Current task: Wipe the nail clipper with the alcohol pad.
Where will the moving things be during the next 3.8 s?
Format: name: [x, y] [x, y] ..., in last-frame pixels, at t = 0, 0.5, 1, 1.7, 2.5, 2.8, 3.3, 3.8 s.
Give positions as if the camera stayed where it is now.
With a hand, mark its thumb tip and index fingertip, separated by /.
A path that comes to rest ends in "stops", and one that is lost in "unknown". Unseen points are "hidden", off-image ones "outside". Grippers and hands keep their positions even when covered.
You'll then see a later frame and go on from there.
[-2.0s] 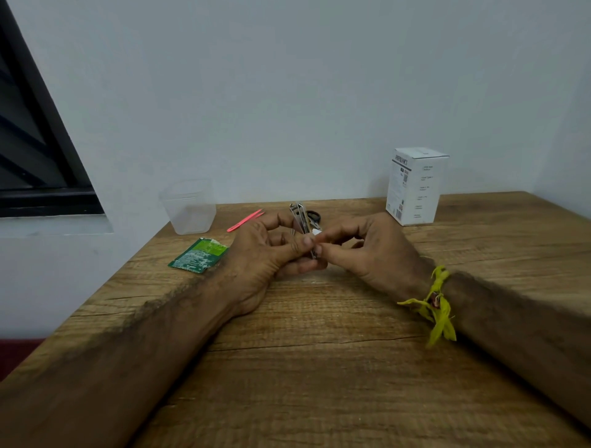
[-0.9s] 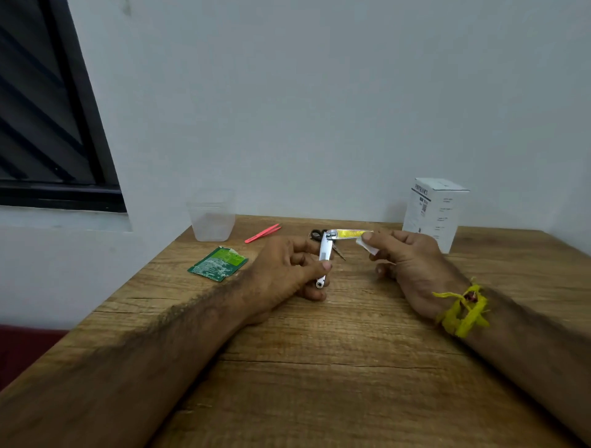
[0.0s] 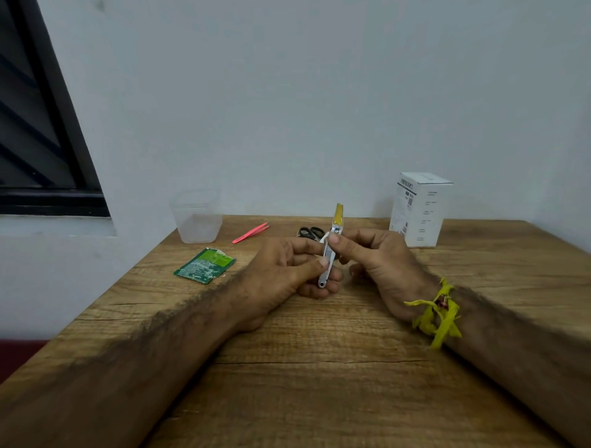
metal nail clipper with yellow lever: [331, 249] [321, 253] [308, 239] [283, 221] [301, 259] [304, 252] [316, 258] [322, 249]
small white alcohol pad: [325, 238] [328, 247] [331, 257] [323, 262] [339, 238] [333, 237] [317, 241] [321, 229]
left hand: [328, 263]/[333, 260] [336, 283]/[330, 262] [317, 243]/[320, 241] [287, 212]/[287, 217] [306, 251]/[310, 251] [312, 248]/[307, 236] [327, 255]/[330, 240] [330, 257]/[338, 234]
right hand: [331, 238]/[325, 243] [324, 248]/[321, 248] [329, 242]/[327, 248] [317, 253]/[315, 257] [338, 244]/[343, 222] [335, 241]/[336, 226] [328, 245]/[323, 241] [332, 238]/[325, 231]

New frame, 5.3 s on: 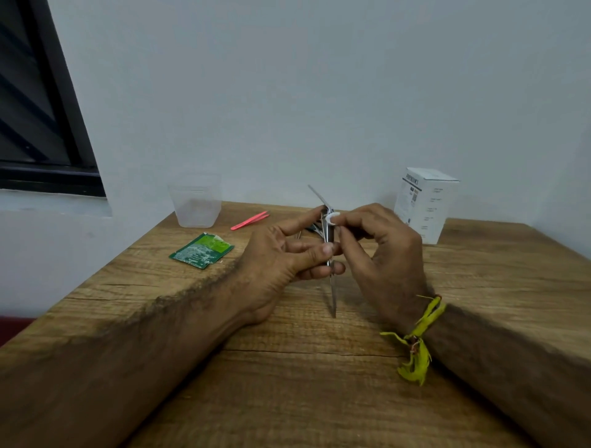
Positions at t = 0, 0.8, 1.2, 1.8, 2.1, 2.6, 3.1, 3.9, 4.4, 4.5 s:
metal nail clipper with yellow lever: [329, 237] [329, 240] [329, 242] [324, 238] [317, 237] [311, 235] [308, 232] stops
small white alcohol pad: [332, 218] [333, 218] [327, 227] [324, 231] [316, 242] [310, 253] [310, 252] [307, 260] [308, 266] [309, 267]
left hand: [335, 251]/[330, 206] [327, 250]/[327, 210] [327, 251]/[327, 212] [316, 233]/[321, 211] [313, 229]/[314, 213] [310, 229]/[306, 215] [305, 227]/[300, 212] [312, 238]/[303, 228] stops
right hand: [343, 227]/[335, 217] [341, 228]/[334, 220] [339, 233]/[331, 223] [334, 243]/[327, 235] [328, 248]/[320, 241] [325, 257]/[316, 251] [322, 258]/[314, 253] [320, 267]/[312, 261] [323, 274]/[312, 268] [323, 273]/[313, 269]

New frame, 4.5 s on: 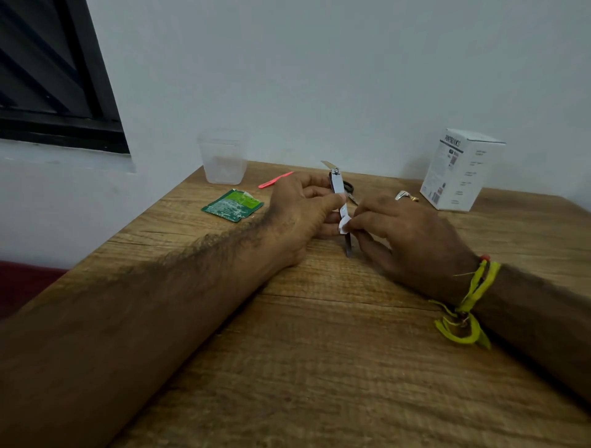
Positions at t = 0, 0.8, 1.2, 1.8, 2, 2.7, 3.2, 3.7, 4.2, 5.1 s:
metal nail clipper with yellow lever: [340, 192] [342, 193] [343, 194] [341, 193] [341, 193] [367, 228] [383, 238] [374, 236] [377, 238] [378, 241]
small white alcohol pad: [344, 224] [342, 229] [342, 241] [348, 253] [347, 253] [393, 187] [366, 193] [387, 175] [377, 175] [385, 177]
left hand: [344, 200]/[336, 189] [345, 198]/[336, 187] [345, 197]/[340, 185] [344, 198]/[337, 186] [343, 198]/[335, 185] [367, 222]/[395, 209] [380, 211]/[392, 230] [378, 209]/[393, 227] [381, 209]/[392, 233] [387, 211]/[397, 228]
right hand: [359, 231]/[348, 226] [355, 239]/[346, 233] [355, 249]/[347, 242] [361, 259]/[349, 257] [359, 254]/[345, 253] [401, 191]/[398, 183] [380, 196]/[375, 187] [405, 179]/[400, 174] [392, 185]/[389, 178] [396, 187]/[391, 181]

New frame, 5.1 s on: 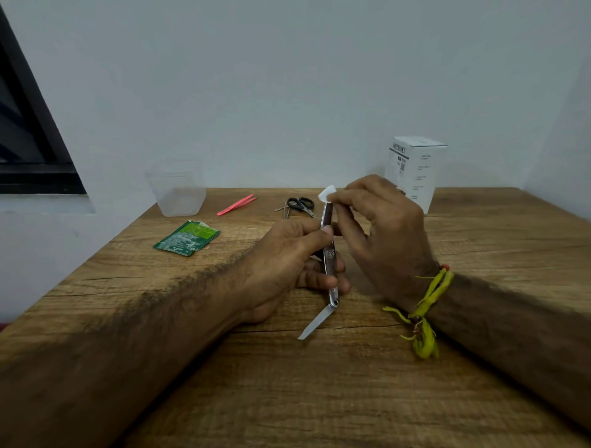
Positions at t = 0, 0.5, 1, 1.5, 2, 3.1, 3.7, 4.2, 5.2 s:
metal nail clipper with yellow lever: [330, 259] [332, 255] [328, 252] [327, 247] [328, 249] [324, 239] [328, 242] [322, 235] [319, 236]
small white alcohol pad: [327, 194] [327, 200] [323, 209] [325, 213] [329, 203] [354, 178] [320, 208] [314, 223] [313, 223]
left hand: [334, 227]/[347, 243] [344, 255]/[348, 229] [339, 251]/[338, 218] [337, 247]/[335, 217] [338, 247]/[334, 223] [323, 222]/[333, 213] [323, 218]/[329, 217] [311, 209]/[319, 209] [307, 209]/[320, 207]
right hand: [339, 203]/[334, 197] [339, 209]/[333, 202] [338, 216]/[328, 211] [342, 217]/[331, 215] [348, 208]/[336, 204] [370, 185]/[365, 180] [337, 217]/[327, 207] [329, 225]/[322, 218] [327, 227]/[317, 219]

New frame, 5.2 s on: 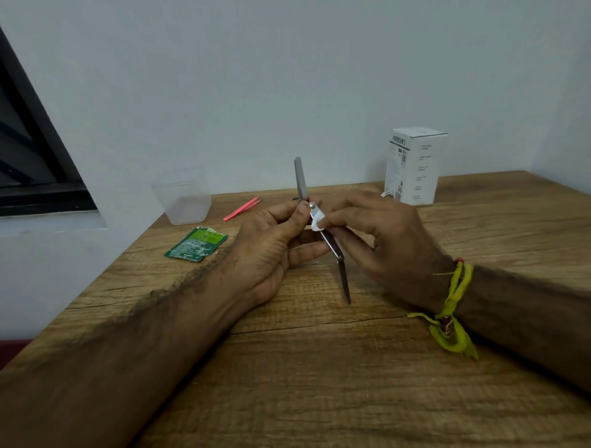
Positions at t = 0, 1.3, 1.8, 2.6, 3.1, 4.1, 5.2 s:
metal nail clipper with yellow lever: [325, 233] [318, 232] [315, 231] [313, 228] [305, 220] stops
small white alcohol pad: [318, 220] [317, 238] [322, 255] [320, 247] [328, 226] [317, 257] [322, 280]
left hand: [311, 207]/[323, 205] [308, 213]/[321, 209] [305, 210]/[318, 210] [317, 229]/[315, 217] [307, 211]/[306, 204] [306, 208]/[302, 203] [308, 209]/[303, 200]
right hand: [332, 223]/[321, 216] [336, 242]/[326, 239] [341, 256]/[327, 252] [339, 260]/[327, 253] [347, 232]/[339, 226] [334, 261]/[321, 257] [341, 279]/[325, 280]

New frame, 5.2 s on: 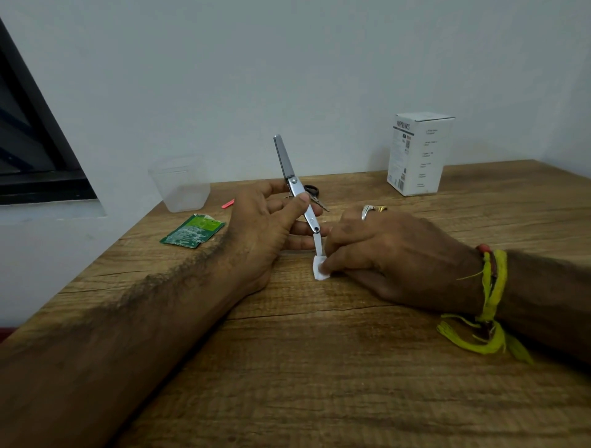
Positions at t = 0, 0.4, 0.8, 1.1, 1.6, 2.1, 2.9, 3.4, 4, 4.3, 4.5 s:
metal nail clipper with yellow lever: [306, 205] [306, 206] [306, 207] [304, 206] [305, 206] [305, 202] [326, 227] [339, 219] stops
small white alcohol pad: [319, 268] [317, 253] [315, 245] [314, 238] [319, 253] [356, 180] [325, 207] [331, 197] [337, 192] stops
left hand: [306, 195]/[302, 186] [307, 196]/[301, 188] [306, 197]/[300, 190] [305, 196]/[299, 189] [305, 197]/[300, 189] [302, 196]/[318, 188] [324, 208]/[332, 193] [338, 220]/[334, 189] [338, 216]/[329, 186] [337, 219]/[330, 189] [338, 219]/[335, 189]
right hand: [339, 267]/[323, 267] [336, 259]/[323, 259] [327, 253]/[321, 249] [330, 245]/[317, 242] [333, 259]/[320, 258] [366, 192]/[357, 183] [338, 214]/[327, 206] [348, 203]/[334, 192] [351, 199]/[340, 191] [350, 202]/[341, 194] [355, 200]/[344, 196]

